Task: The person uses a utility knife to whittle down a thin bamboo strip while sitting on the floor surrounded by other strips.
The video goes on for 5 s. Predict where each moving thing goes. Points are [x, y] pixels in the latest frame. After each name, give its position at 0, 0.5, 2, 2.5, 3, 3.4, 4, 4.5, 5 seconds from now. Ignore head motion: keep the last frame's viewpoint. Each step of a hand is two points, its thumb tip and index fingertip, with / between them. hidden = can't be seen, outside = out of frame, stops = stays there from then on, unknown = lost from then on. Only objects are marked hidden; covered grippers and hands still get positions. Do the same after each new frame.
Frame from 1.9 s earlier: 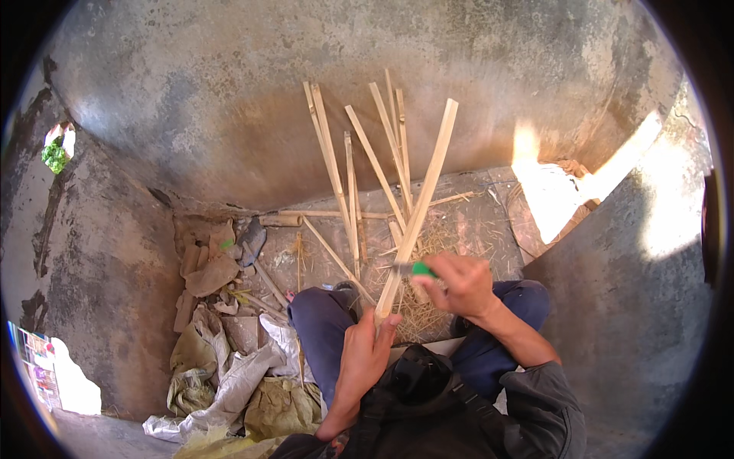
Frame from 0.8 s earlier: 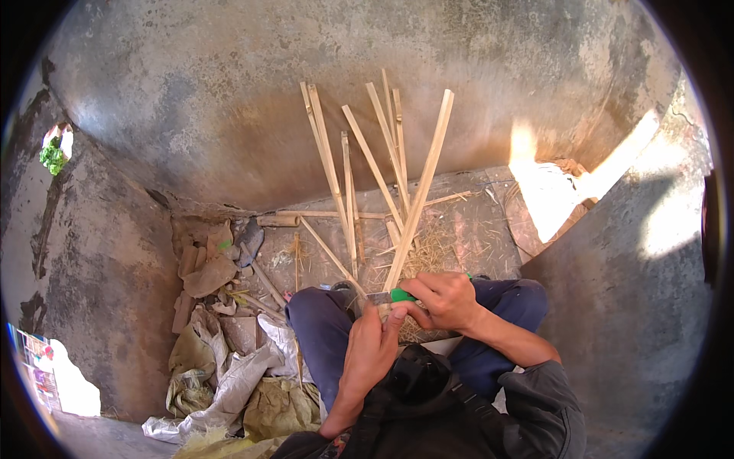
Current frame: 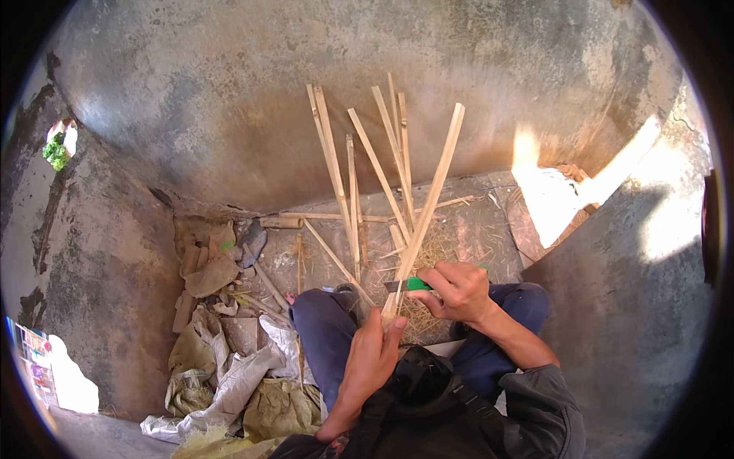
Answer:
long flat bamboo strip: [417, 236] [414, 246] [420, 233] [427, 252] [409, 234] [421, 232] [425, 231] [424, 255] [421, 233]
green utility knife: [415, 285] [441, 249] [411, 296] [476, 213] [429, 279] [410, 301] [416, 293] [488, 221] [410, 296]
left hand: [403, 317]/[388, 322] [385, 327]/[393, 318] [394, 312]/[391, 307] [396, 333]/[392, 321] [391, 316]/[379, 302] [398, 318]/[381, 305] [401, 318]/[387, 306] [393, 336]/[388, 329] [399, 319]/[391, 309]
right hand: [410, 291]/[423, 277] [437, 257]/[441, 245] [406, 307]/[416, 290] [466, 221]/[474, 214] [420, 290]/[428, 273] [407, 311]/[413, 292] [411, 303]/[421, 284] [477, 227]/[483, 222] [406, 307]/[413, 289]

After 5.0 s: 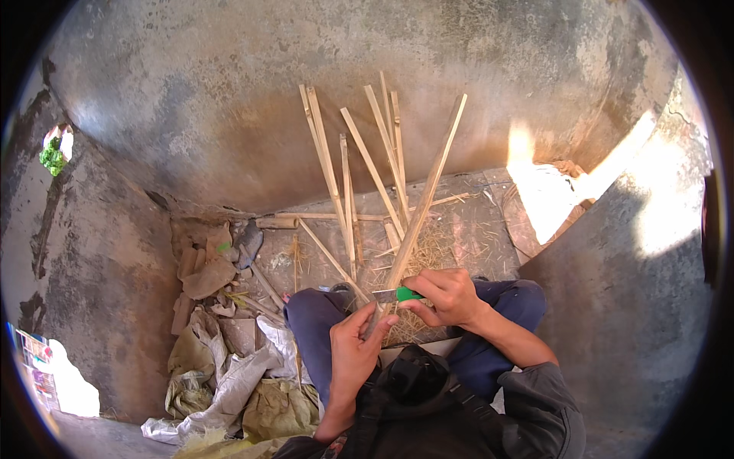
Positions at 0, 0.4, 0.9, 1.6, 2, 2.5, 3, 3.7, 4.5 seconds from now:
green utility knife: [404, 294] [403, 297] [420, 275] [411, 278] [397, 298] [407, 287] [415, 273] [420, 260] [400, 285]
left hand: [393, 317]/[385, 307] [392, 317]/[376, 308] [389, 323]/[381, 310] [377, 314]/[389, 309] [386, 314]/[379, 317] [387, 317]/[388, 309] [380, 322]/[387, 316] [376, 321]/[389, 321] [387, 308]/[382, 297]
right hand: [400, 305]/[406, 287] [399, 307]/[408, 289] [413, 284]/[424, 270] [405, 290]/[413, 273] [394, 309]/[403, 292] [402, 297]/[415, 281] [410, 283]/[420, 268] [417, 269]/[424, 253] [396, 297]/[408, 279]

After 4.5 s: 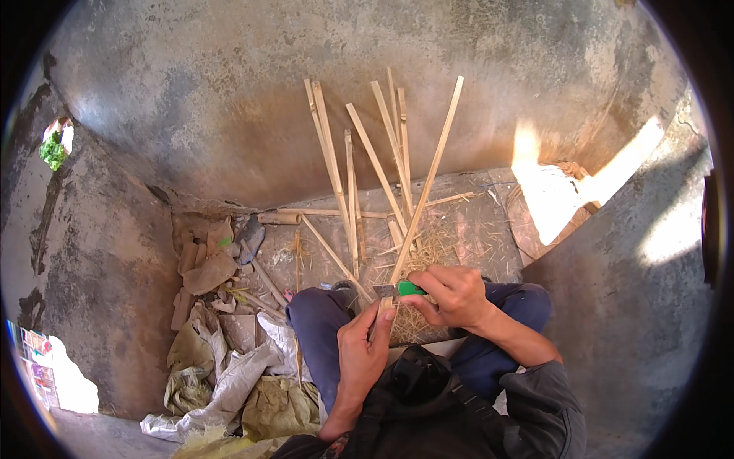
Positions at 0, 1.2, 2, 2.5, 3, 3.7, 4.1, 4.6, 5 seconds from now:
long flat bamboo strip: [414, 224] [412, 231] [420, 235] [410, 254] [422, 262] [415, 231] stops
green utility knife: [406, 288] [413, 283] [420, 279] [488, 211] [458, 240] [416, 282] [402, 297] [404, 293] [414, 277]
left hand: [392, 311]/[387, 299] [384, 327]/[388, 318] [385, 331]/[397, 324] [373, 345]/[390, 348] [384, 324]/[403, 322] [398, 300]/[409, 298] [419, 303]/[409, 300] [408, 300]/[404, 317] [394, 299]/[408, 300]
right hand: [401, 300]/[414, 282] [407, 294]/[417, 277] [413, 289]/[427, 271] [478, 215]/[483, 210] [431, 252]/[426, 249] [412, 293]/[420, 276] [400, 309]/[406, 289] [403, 302]/[413, 287] [411, 285]/[422, 272]

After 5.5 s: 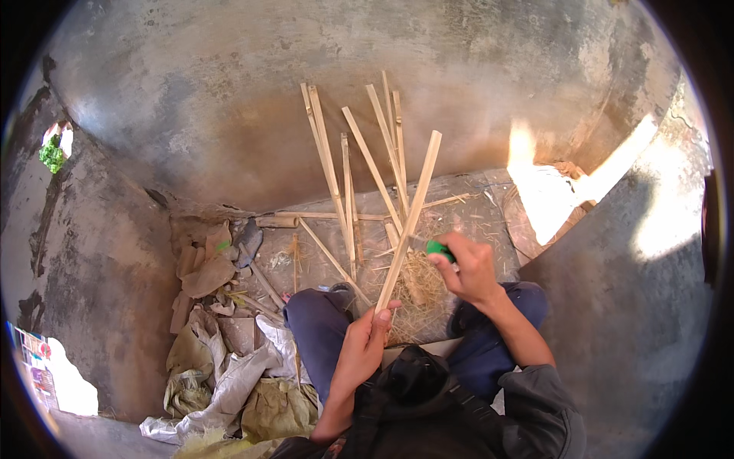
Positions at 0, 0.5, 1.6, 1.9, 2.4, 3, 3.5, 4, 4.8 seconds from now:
long flat bamboo strip: [403, 246] [407, 238] [409, 243] [410, 264] [413, 250] [416, 244] [407, 272] [409, 241] [412, 249]
green utility knife: [435, 248] [404, 285] [420, 261] [498, 182] [415, 274] [418, 277] [508, 191] [411, 289] [439, 253]
left hand: [385, 312]/[396, 301] [393, 304]/[392, 305] [386, 316]/[393, 304] [383, 337]/[390, 325] [388, 314]/[387, 299] [393, 313]/[390, 299] [382, 338]/[383, 327] [394, 319]/[381, 303] [391, 325]/[383, 312]
right hand: [429, 254]/[435, 243] [398, 295]/[407, 279] [413, 269]/[425, 256] [485, 191]/[489, 189] [408, 285]/[418, 268] [410, 288]/[423, 270] [497, 195]/[498, 193] [405, 300]/[415, 282] [439, 249]/[449, 242]

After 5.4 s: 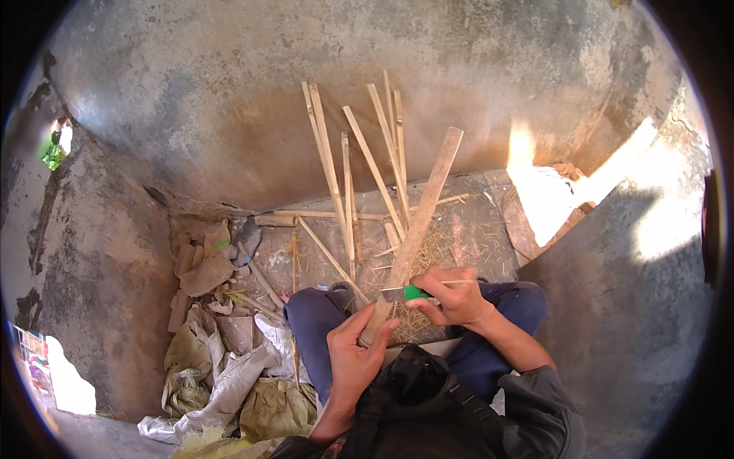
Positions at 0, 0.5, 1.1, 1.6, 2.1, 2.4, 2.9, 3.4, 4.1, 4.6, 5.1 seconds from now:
long flat bamboo strip: [413, 241] [415, 240] [406, 255] [418, 247] [417, 253] [400, 262] [359, 270] [427, 324] [363, 265] [395, 249] [419, 235]
green utility knife: [412, 293] [411, 293] [433, 274] [410, 296] [428, 274] [473, 225] [459, 215] [440, 266] [430, 240] [470, 207] [412, 289]
left hand: [395, 320]/[380, 303] [398, 316]/[383, 301] [385, 325]/[392, 313] [393, 318]/[401, 309] [390, 326]/[402, 320] [376, 333]/[388, 327] [358, 319]/[363, 312] [425, 337]/[423, 328] [368, 276]/[360, 271] [372, 311]/[381, 302] [395, 316]/[383, 301]
right hand: [406, 303]/[415, 286] [406, 302]/[417, 287] [426, 281]/[436, 268] [404, 306]/[415, 288] [429, 269]/[440, 257] [470, 223]/[472, 214] [475, 223]/[474, 211] [443, 270]/[445, 263] [430, 250]/[439, 243] [459, 218]/[463, 211] [407, 301]/[417, 284]

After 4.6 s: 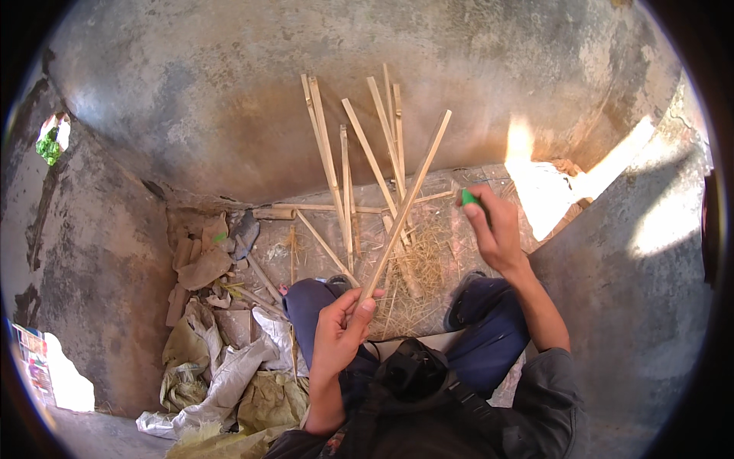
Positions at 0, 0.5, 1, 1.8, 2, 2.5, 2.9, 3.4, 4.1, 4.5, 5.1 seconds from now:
long flat bamboo strip: [392, 239] [416, 225] [415, 244] [412, 234] [411, 256] [408, 237] [409, 237] [409, 237] [400, 251] [402, 235] [411, 254]
green utility knife: [467, 197] [410, 279] [476, 221] [412, 272] [493, 179] [407, 277] [407, 277] [408, 273] [437, 236] [403, 278] [485, 184]
left hand: [370, 301]/[379, 292] [393, 306]/[380, 291] [391, 319]/[385, 311] [388, 311]/[387, 301] [382, 327]/[386, 320] [382, 307]/[394, 301] [382, 309]/[398, 307] [379, 310]/[396, 314] [378, 320]/[386, 317] [385, 312]/[380, 303] [384, 328]/[381, 319]
right hand: [457, 207]/[460, 201] [404, 291]/[415, 273] [458, 229]/[467, 219] [406, 282]/[417, 265] [476, 193]/[482, 189] [401, 288]/[409, 270] [401, 288]/[413, 270] [403, 281]/[416, 261] [429, 244]/[438, 232] [396, 290]/[406, 273] [467, 201]/[474, 195]

